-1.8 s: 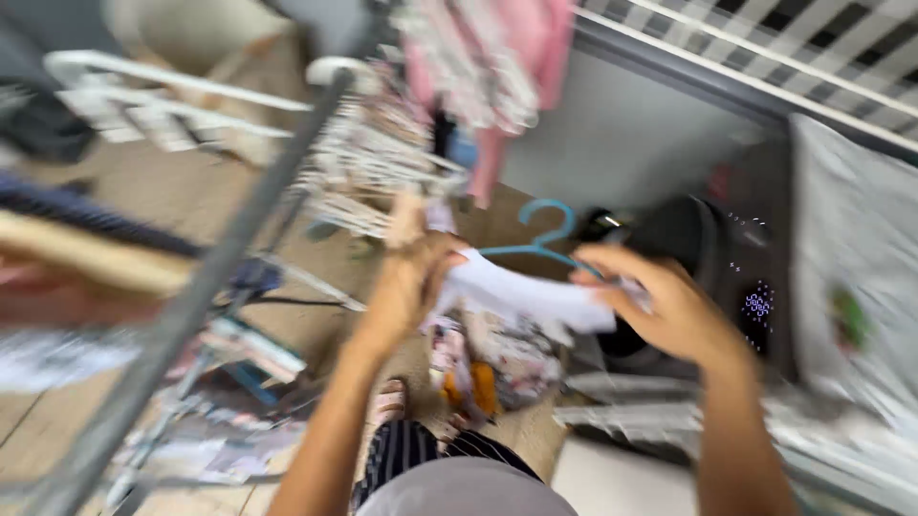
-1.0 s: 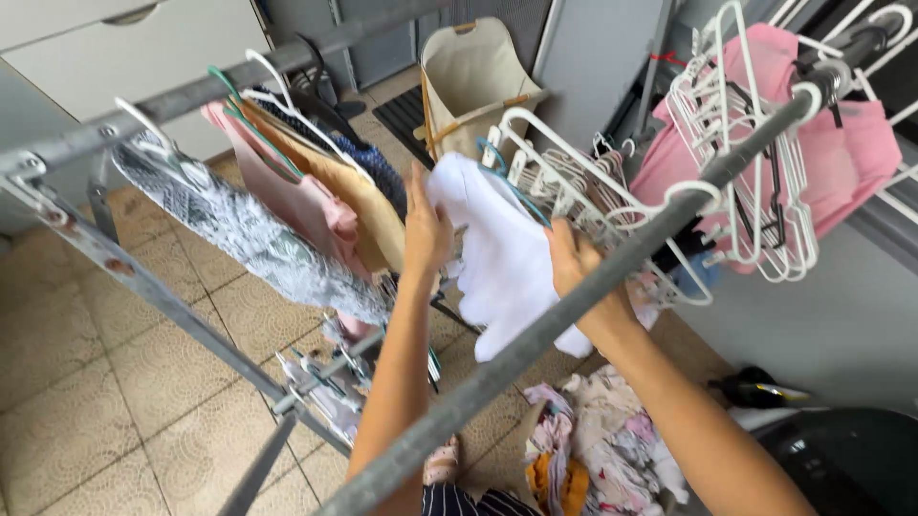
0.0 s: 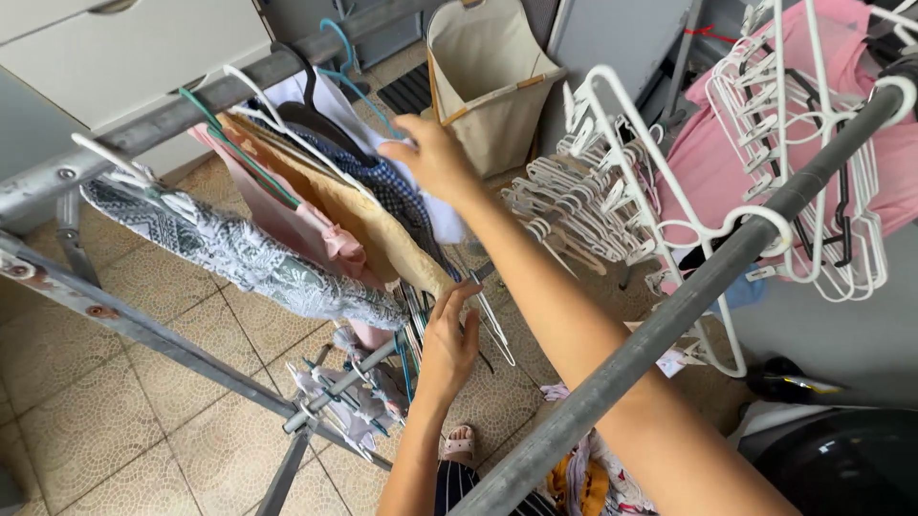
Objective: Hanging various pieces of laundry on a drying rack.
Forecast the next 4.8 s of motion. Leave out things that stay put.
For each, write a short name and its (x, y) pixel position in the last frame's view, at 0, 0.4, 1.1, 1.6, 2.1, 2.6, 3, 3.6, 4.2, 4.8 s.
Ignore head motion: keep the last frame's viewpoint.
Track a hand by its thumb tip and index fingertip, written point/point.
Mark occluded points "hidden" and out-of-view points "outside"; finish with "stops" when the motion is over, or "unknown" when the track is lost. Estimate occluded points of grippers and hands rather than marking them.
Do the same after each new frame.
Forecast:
small white T-shirt: (394, 158) (413, 147) (443, 184) (442, 168) (425, 157) stops
white top with pink print: hidden hidden hidden hidden hidden (615, 463) (615, 463) (626, 483) (633, 492) outside
left hand: (472, 311)/(474, 288) (480, 322)/(483, 303) (402, 146)/(411, 94) (423, 162)/(410, 85) (426, 190)/(438, 172) (538, 405)/(547, 397) (554, 497)/(565, 498) (544, 493)/(548, 480) (599, 492)/(597, 490) outside
right hand: (389, 143)/(400, 125) (433, 133)/(440, 124) (434, 143)/(442, 122) (456, 167)/(460, 124) (491, 178)/(468, 127) (561, 480)/(561, 459) outside/(604, 515) (595, 491)/(602, 482) outside outside

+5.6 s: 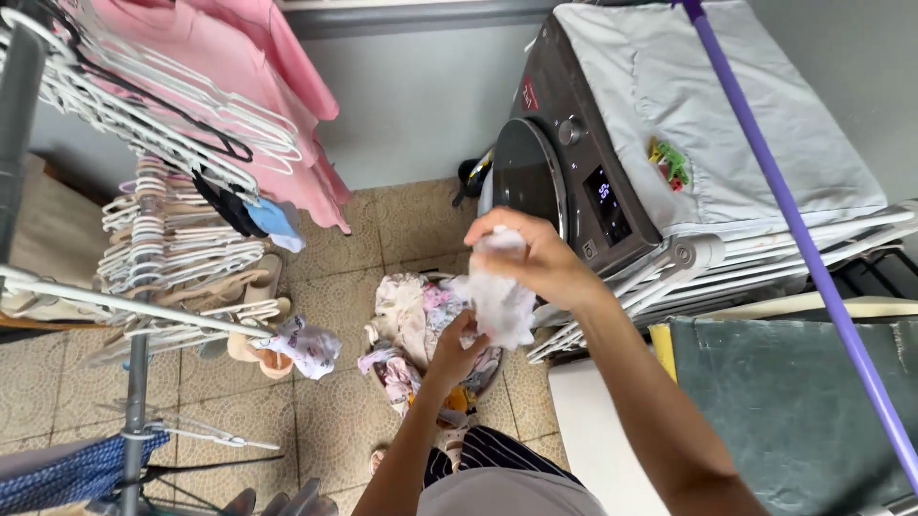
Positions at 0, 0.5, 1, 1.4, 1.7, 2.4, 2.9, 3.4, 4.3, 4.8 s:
white top with pink print: (499, 294) (474, 284) (479, 328) (458, 305) (396, 409) outside outside outside outside outside
white plastic hanger: hidden hidden hidden hidden (190, 425) (190, 425) (190, 425) (180, 422) (136, 410) (264, 382)
left hand: (488, 333)/(477, 317) (394, 263)/(398, 249) (390, 258)/(391, 246) (368, 318)/(366, 315) (349, 384)/(341, 376) outside outside outside outside outside
right hand: (478, 264)/(471, 248) (557, 216)/(554, 215) (548, 242)/(548, 239) (515, 288)/(517, 287) (418, 449)/(423, 440) (243, 443)/(239, 442) (257, 452)/(246, 454) (215, 435)/(199, 428) (134, 423)/(136, 427) (260, 401)/(253, 398)

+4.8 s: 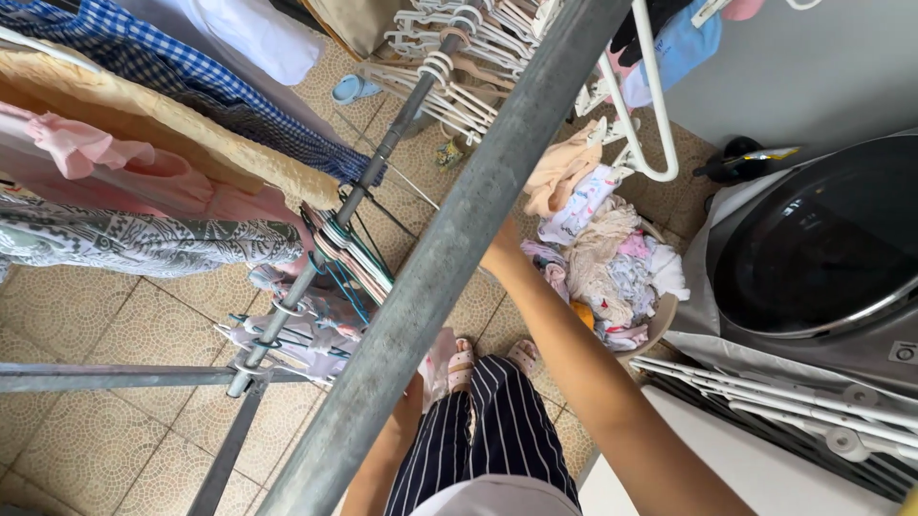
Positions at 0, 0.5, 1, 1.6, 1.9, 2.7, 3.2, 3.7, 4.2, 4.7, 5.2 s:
white top with pink print: (435, 365) (454, 293) (635, 307) (783, 318) (761, 330) (728, 413) (847, 398) (858, 400) (769, 393) (857, 358) (738, 360)
white plastic hanger: (480, 218) (593, 348) (692, 417) (870, 398) (861, 395) outside outside outside outside outside (909, 424)
left hand: (411, 365)/(409, 364) (469, 335)/(474, 297) (607, 395)/(667, 360) (659, 417)/(683, 408) (697, 444)/(712, 442) (864, 377)/(902, 357) outside outside/(876, 326) outside outside/(911, 314) (763, 471)/(797, 445)
right hand: (470, 230)/(467, 223) (662, 403)/(652, 392) (689, 395)/(686, 377) outside outside outside outside outside outside outside (878, 433)/(889, 394)

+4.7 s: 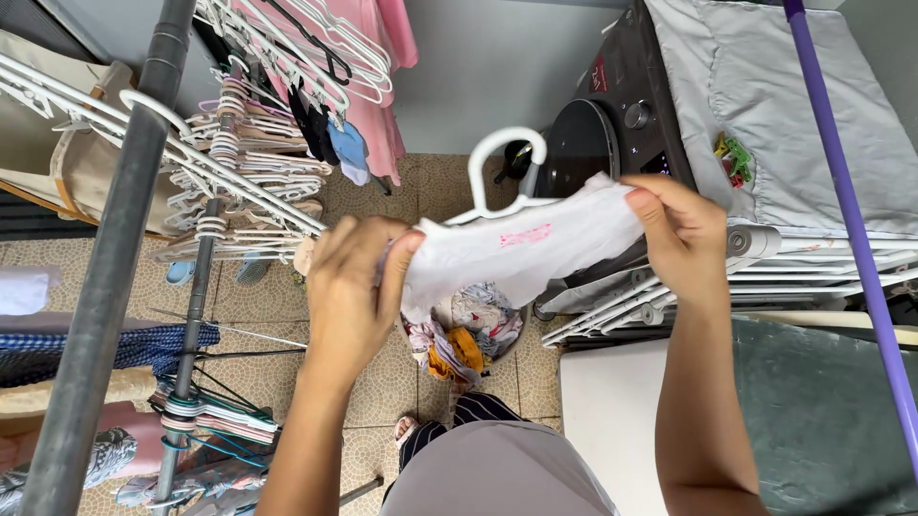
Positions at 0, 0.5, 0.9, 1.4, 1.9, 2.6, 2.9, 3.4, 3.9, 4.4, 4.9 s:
white top with pink print: (516, 251) (507, 289) (487, 322) (281, 272) outside (176, 299) stops
white plastic hanger: (488, 212) (558, 270) (540, 322) (171, 217) outside hidden hidden hidden hidden hidden hidden
white patterned baby garment: hidden hidden hidden hidden hidden hidden (493, 263) (507, 267) (513, 257) (531, 282) (550, 245)
left hand: (424, 245)/(412, 241) (518, 355)/(512, 327) (448, 391)/(391, 330) (386, 299)/(358, 290) (281, 322)/(260, 312) (368, 363)/(363, 349) (424, 374)/(421, 362) (467, 359)/(465, 355) (483, 295)/(484, 307) (516, 290)/(515, 290) (476, 256)/(479, 250)
right hand: (619, 199)/(616, 174) (545, 287)/(545, 259) (585, 350)/(562, 313) (222, 239)/(169, 204) outside (361, 338)/(349, 332) (498, 342)/(492, 330) (486, 286)/(479, 278) (503, 311)/(506, 308) (537, 297)/(537, 292) (610, 248)/(607, 240)

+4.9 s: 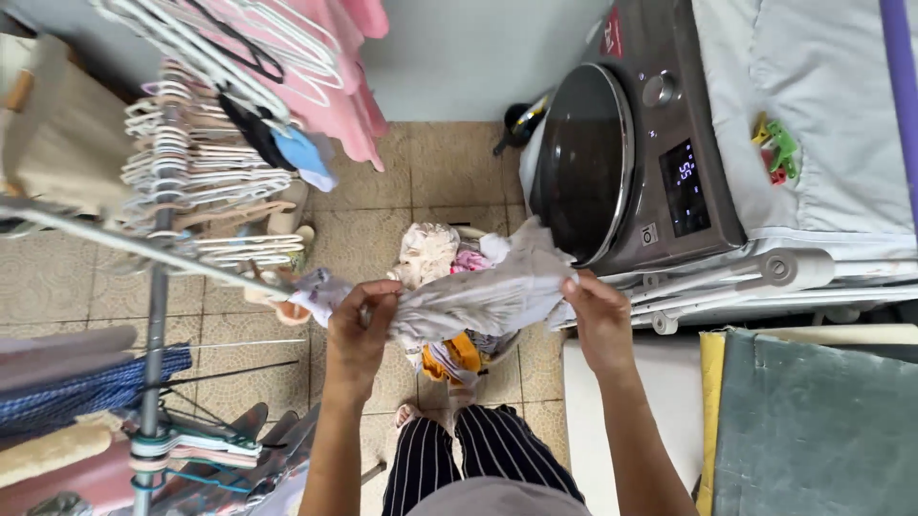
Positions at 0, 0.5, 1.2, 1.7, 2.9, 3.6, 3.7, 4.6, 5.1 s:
white patterned baby garment: (480, 298) (491, 315) (490, 335) (385, 308) (400, 342) (325, 435) (314, 452) outside outside
left hand: (399, 302)/(406, 292) (500, 353)/(485, 297) (475, 314)/(478, 307) (429, 341)/(434, 285) (357, 346)/(353, 320) (301, 469)/(318, 448) (316, 473)/(331, 453) outside outside
right hand: (567, 288)/(564, 278) (529, 303)/(534, 217) (485, 288)/(482, 252) (470, 301)/(460, 288) (471, 299)/(457, 265) (413, 352)/(399, 350) (382, 357)/(371, 358) (259, 407)/(254, 393) (283, 384)/(271, 370)

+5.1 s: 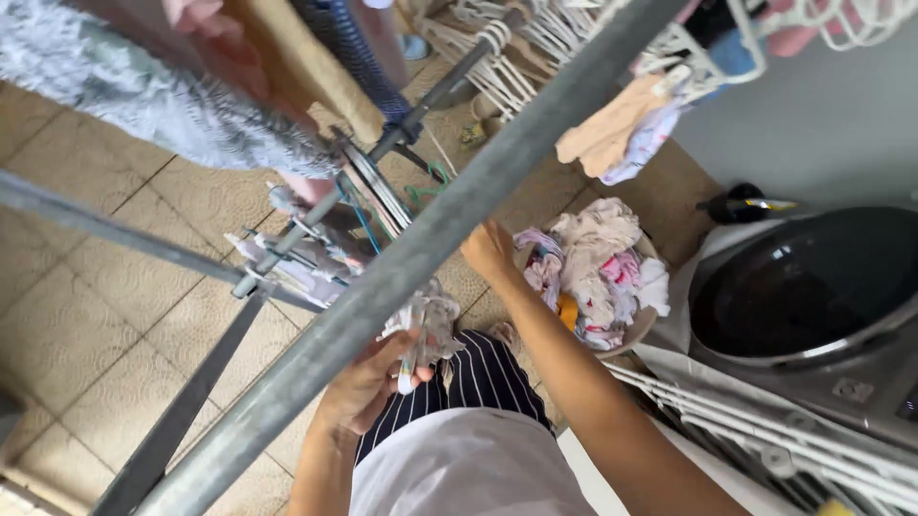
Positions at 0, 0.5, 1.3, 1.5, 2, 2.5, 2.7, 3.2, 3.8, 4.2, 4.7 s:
white patterned baby garment: (423, 327) (508, 329) (559, 339) (593, 320) (609, 322) (602, 311) (605, 266) (603, 37) outside outside outside
green plastic hanger: (438, 193) (640, 336) (613, 332) (622, 329) (653, 310) (661, 220) (611, 164) outside outside outside outside
left hand: (411, 334)/(419, 322) (493, 336)/(507, 310) (474, 223)/(475, 221) (522, 233)/(512, 222) (587, 280)/(574, 224) (574, 168)/(550, 117) (511, 124)/(477, 76) (511, 117)/(498, 50) (504, 172)/(503, 133) (488, 203)/(480, 158) (511, 257)/(512, 231)
right hand: (458, 223)/(461, 204) (586, 350)/(587, 344) (638, 383)/(639, 371) (642, 373)/(646, 363) (669, 340)/(669, 324) (686, 286)/(678, 245) (670, 235)/(657, 188) (694, 32)/outside outside outside outside

